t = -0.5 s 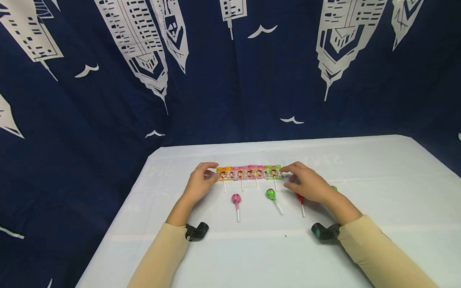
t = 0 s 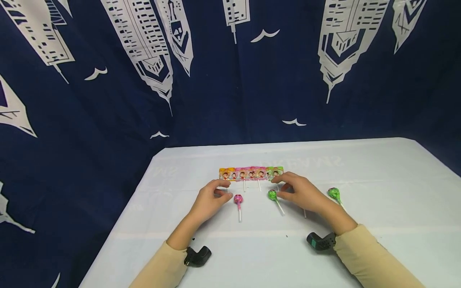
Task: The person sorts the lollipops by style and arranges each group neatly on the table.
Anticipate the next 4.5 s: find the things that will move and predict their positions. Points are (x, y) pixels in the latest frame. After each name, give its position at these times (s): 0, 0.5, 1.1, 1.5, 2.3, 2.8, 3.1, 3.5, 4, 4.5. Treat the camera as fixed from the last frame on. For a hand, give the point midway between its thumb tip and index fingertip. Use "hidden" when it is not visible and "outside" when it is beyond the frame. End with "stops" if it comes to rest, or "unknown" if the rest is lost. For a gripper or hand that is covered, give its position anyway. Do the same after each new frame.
pink round lollipop: (238, 203) (238, 203) (240, 202) (240, 203) (231, 201) (221, 200) stops
green round lollipop: (274, 198) (274, 198) (275, 199) (274, 199) (274, 200) (275, 200) (275, 200) (274, 200) (269, 200) (243, 198)
left hand: (236, 189) (241, 195) (243, 197) (244, 199) (235, 198) (227, 197) stops
right hand: (280, 188) (276, 193) (277, 195) (277, 196) (277, 197) (277, 197) (277, 197) (277, 197) (270, 197) (246, 195)

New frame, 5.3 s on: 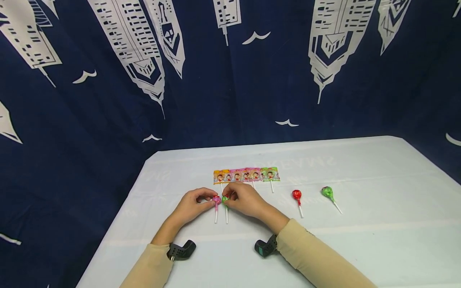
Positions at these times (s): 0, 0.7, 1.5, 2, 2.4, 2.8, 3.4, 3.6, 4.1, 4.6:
red round lollipop: (297, 198) (297, 198) (297, 198) (297, 198) (297, 198) (297, 197) (297, 197) (297, 197) (294, 195) (277, 199)
right hand: (229, 199) (228, 199) (265, 183) (291, 184) (300, 188) (299, 193) (299, 194) (298, 195) (295, 194) (279, 197)

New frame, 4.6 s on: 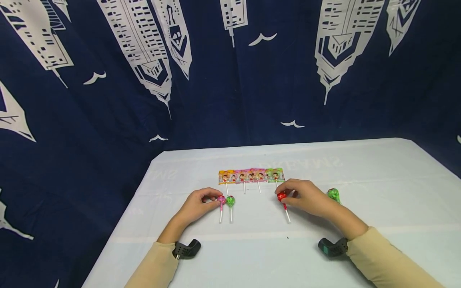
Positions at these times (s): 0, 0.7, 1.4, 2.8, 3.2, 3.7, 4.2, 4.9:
red round lollipop: (282, 200) (256, 205) (242, 203) stops
right hand: (284, 198) (257, 203) (243, 200) (241, 199) (242, 197) (253, 192) (277, 185) (301, 185)

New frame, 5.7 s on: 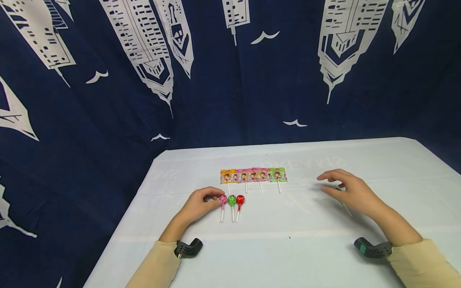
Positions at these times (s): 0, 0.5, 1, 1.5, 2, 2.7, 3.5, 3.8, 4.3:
green round lollipop: (338, 196) (338, 196) (337, 195) (337, 195) (337, 195) (333, 192) (317, 187) (308, 185) (291, 189)
right hand: (325, 184) (332, 188) (334, 191) (335, 191) (335, 191) (334, 187) (319, 183) (310, 180) (293, 183)

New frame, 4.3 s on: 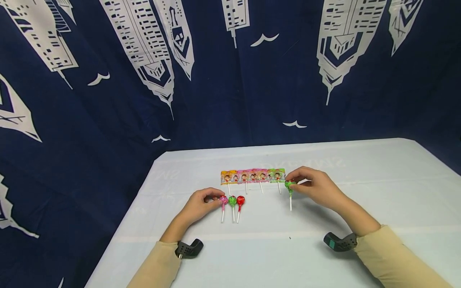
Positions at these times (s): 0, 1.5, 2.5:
green round lollipop: (290, 189) (250, 203) (248, 203)
right hand: (293, 184) (253, 200) (251, 200)

